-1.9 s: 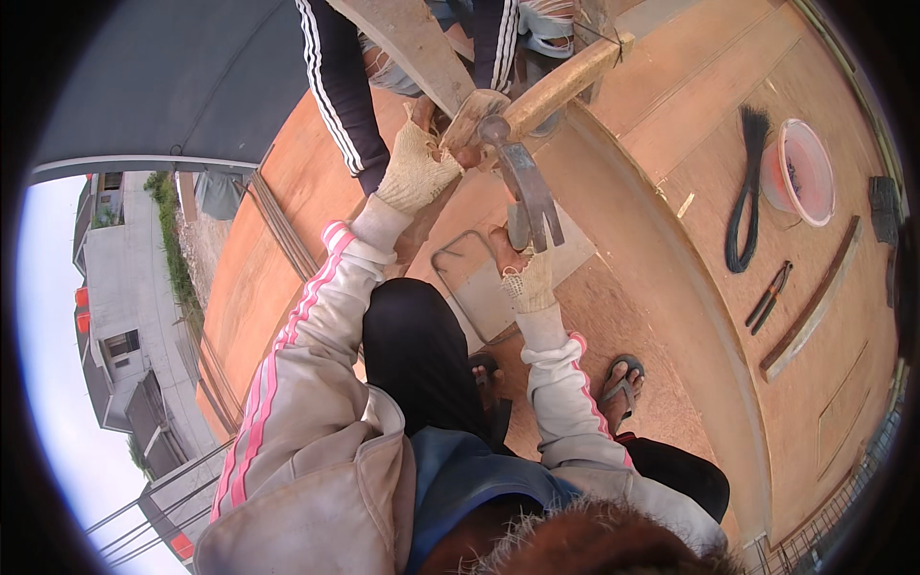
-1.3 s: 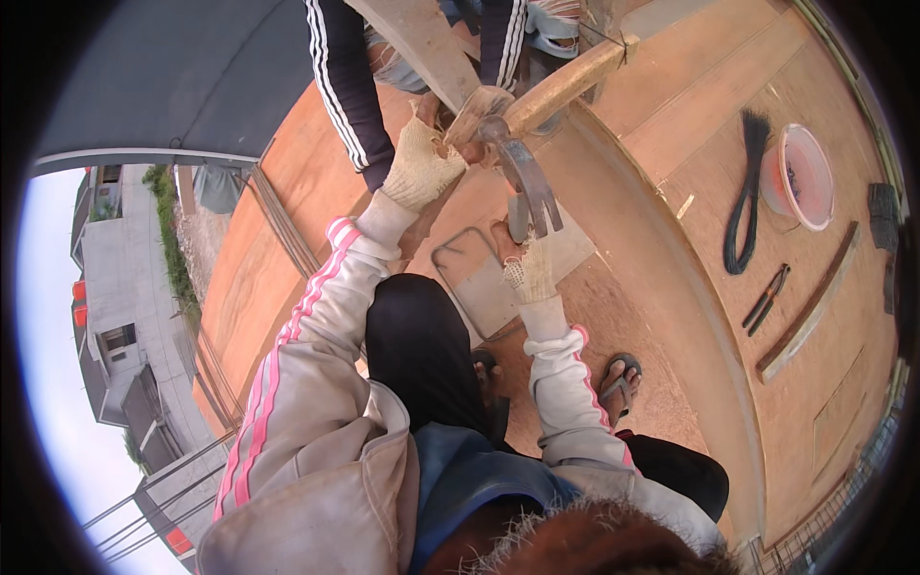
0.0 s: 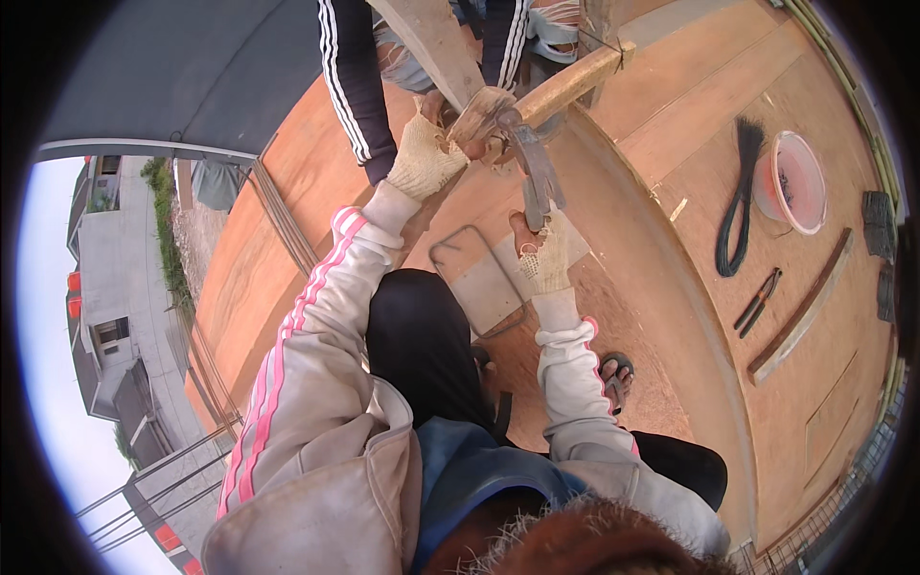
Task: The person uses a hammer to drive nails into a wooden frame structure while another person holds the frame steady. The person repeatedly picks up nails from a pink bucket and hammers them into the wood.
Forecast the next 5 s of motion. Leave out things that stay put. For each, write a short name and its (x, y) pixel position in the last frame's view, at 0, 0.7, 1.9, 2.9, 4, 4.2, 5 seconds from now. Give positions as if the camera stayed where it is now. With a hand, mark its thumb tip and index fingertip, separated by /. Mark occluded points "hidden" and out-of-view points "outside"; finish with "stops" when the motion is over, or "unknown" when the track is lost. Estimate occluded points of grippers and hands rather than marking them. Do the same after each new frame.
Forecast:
claw hammer with orange and grey handle: (533, 194) (591, 188) (763, 320) stops
rough wooden brace: (443, 178) (456, 174) (399, 206) (384, 219) (399, 210) (426, 183) (388, 220)
small steel nail: hidden hidden hidden hidden (775, 165) (661, 201) hidden
left hand: (494, 143)/(469, 93) (490, 140)/(468, 92) (435, 120)/(424, 95) (409, 134)/(399, 113) (457, 118)/(437, 101) (446, 129)/(408, 99) (421, 122)/(398, 94)
right hand: (516, 214)/(530, 222) (563, 193)/(566, 193) (805, 251)/(808, 245) (775, 193)/(775, 195) (778, 161)/(775, 162) (666, 187)/(664, 186) (780, 194)/(778, 192)

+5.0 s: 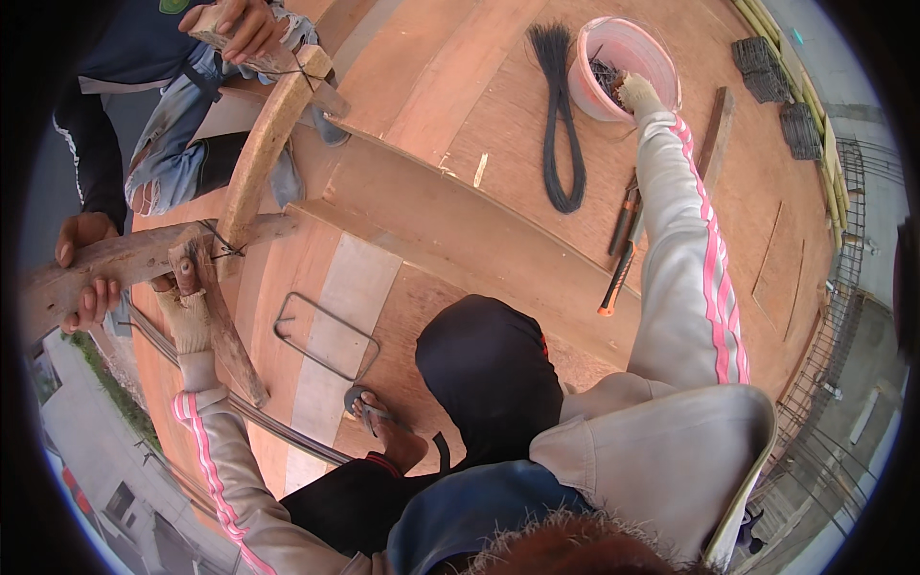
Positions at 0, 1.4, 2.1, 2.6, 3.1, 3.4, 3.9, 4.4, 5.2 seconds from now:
rough wooden brace: (226, 333) (259, 286) (259, 286) (259, 286) (259, 286) (259, 286) (257, 273) (259, 260) (273, 270)
small steel nail: hidden (381, 297) (343, 350) (333, 377) (326, 397) (322, 406) (318, 405) (255, 402) (255, 390)
long steel rebar rods: (280, 428) (280, 428) (280, 428) (299, 420) (303, 433) (249, 415) stops
left hand: (187, 258)/(165, 238) (334, 303)/(298, 281) (353, 378)/(353, 368) (342, 403)/(338, 398) (333, 425)/(322, 422) (335, 416)/(327, 410) (318, 406)/(320, 404) (258, 404)/(259, 399) (247, 390)/(249, 383)
right hand: (627, 86)/(625, 83) (401, 278)/(396, 264) (341, 348)/(341, 334) (304, 413)/(309, 399) (295, 448)/(303, 429) (279, 411)/(268, 402) (255, 357)/(247, 350) (255, 358)/(246, 351) (260, 368)/(250, 359)

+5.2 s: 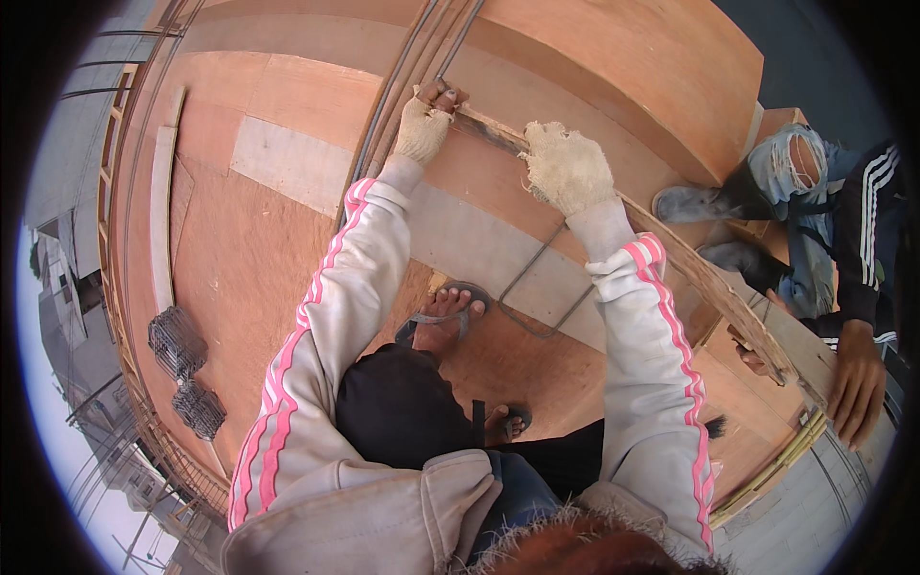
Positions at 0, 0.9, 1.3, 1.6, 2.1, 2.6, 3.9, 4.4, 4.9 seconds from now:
claw hammer with orange and grey handle: (612, 497) (612, 497) (612, 497) (614, 501) (684, 324) (564, 123) (503, 95) (524, 100) (533, 91)
rough wooden brace: (650, 227) (595, 213) stops
small steel nail: (451, 106) hidden hidden hidden hidden (470, 91) hidden hidden (443, 14)
left hand: (455, 93)/(463, 96) (456, 76)/(446, 62) (459, 75)/(452, 63) (474, 87)/(463, 69) (488, 99)/(477, 82) (466, 96)/(466, 92) (472, 109)/(469, 99) (436, 66)/(434, 71) (449, 28)/(444, 37)
right hand: (526, 162)/(539, 145) (664, 467)/(663, 463) (561, 480)/(558, 483) (589, 500)/(587, 500) (646, 358)/(659, 350) (573, 189)/(592, 185) (521, 143)/(539, 111) (513, 160)/(538, 138) (516, 158)/(542, 148)

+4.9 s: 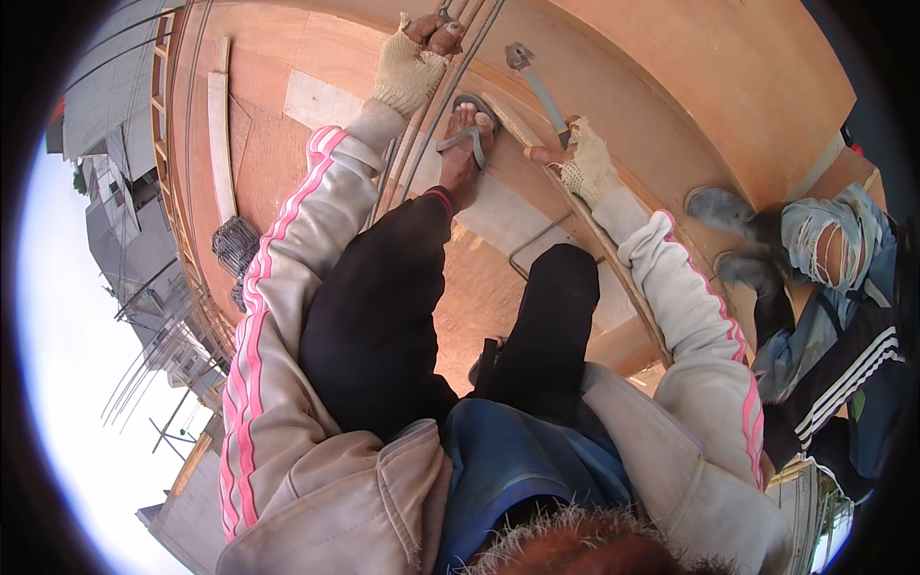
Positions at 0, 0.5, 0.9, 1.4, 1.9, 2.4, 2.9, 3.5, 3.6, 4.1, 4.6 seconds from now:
claw hammer with orange and grey handle: (543, 98) (564, 95) (584, 95) (567, 104) (602, 96) (605, 103) (567, 108) (604, 97) (666, 139) (572, 107) (652, 80)
small steel nail: (448, 17) (503, 82) (509, 89) (508, 94) (509, 96) (499, 99) stops
left hand: (458, 29)/(460, 29) (479, 91)/(495, 75) (485, 99)/(504, 83) (478, 108)/(497, 89) (486, 115)/(498, 94) (515, 190)/(528, 155) (569, 198)/(575, 194) (570, 201)/(576, 197) stops
right hand: (526, 151)/(564, 133) (553, 126)/(574, 129) (583, 123)/(588, 110) (574, 130)/(591, 125) (569, 125)/(587, 112) (584, 132)/(592, 122) (586, 144)/(600, 147) (591, 142)/(605, 146) (595, 140)/(606, 139) (602, 127)/(611, 131) (607, 115)/(612, 110)

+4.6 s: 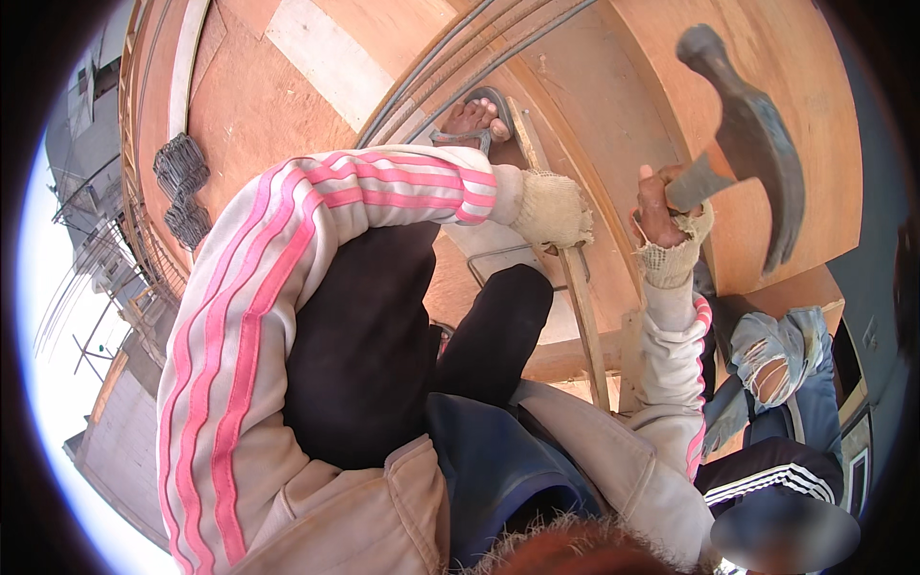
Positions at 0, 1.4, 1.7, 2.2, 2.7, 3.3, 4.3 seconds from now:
claw hammer with orange and grey handle: (700, 180) (591, 154) (606, 142) (587, 145) (632, 73) (668, 300) (433, 414)
rough wooden brace: (571, 256) (571, 263) (572, 254) (569, 260) (607, 388) hidden hidden
left hand: (556, 242)/(568, 233) (553, 237)/(564, 230) (556, 234)/(570, 228) (550, 230)/(565, 224) (534, 195)/(568, 173) (599, 326)/(625, 320) (620, 519)/(647, 511)
right hand: (636, 183)/(641, 177) (598, 202)/(605, 184) (605, 189)/(618, 175) (591, 191)/(601, 177) (615, 126)/(627, 118) (629, 343)/(653, 341) (403, 424)/(411, 421)

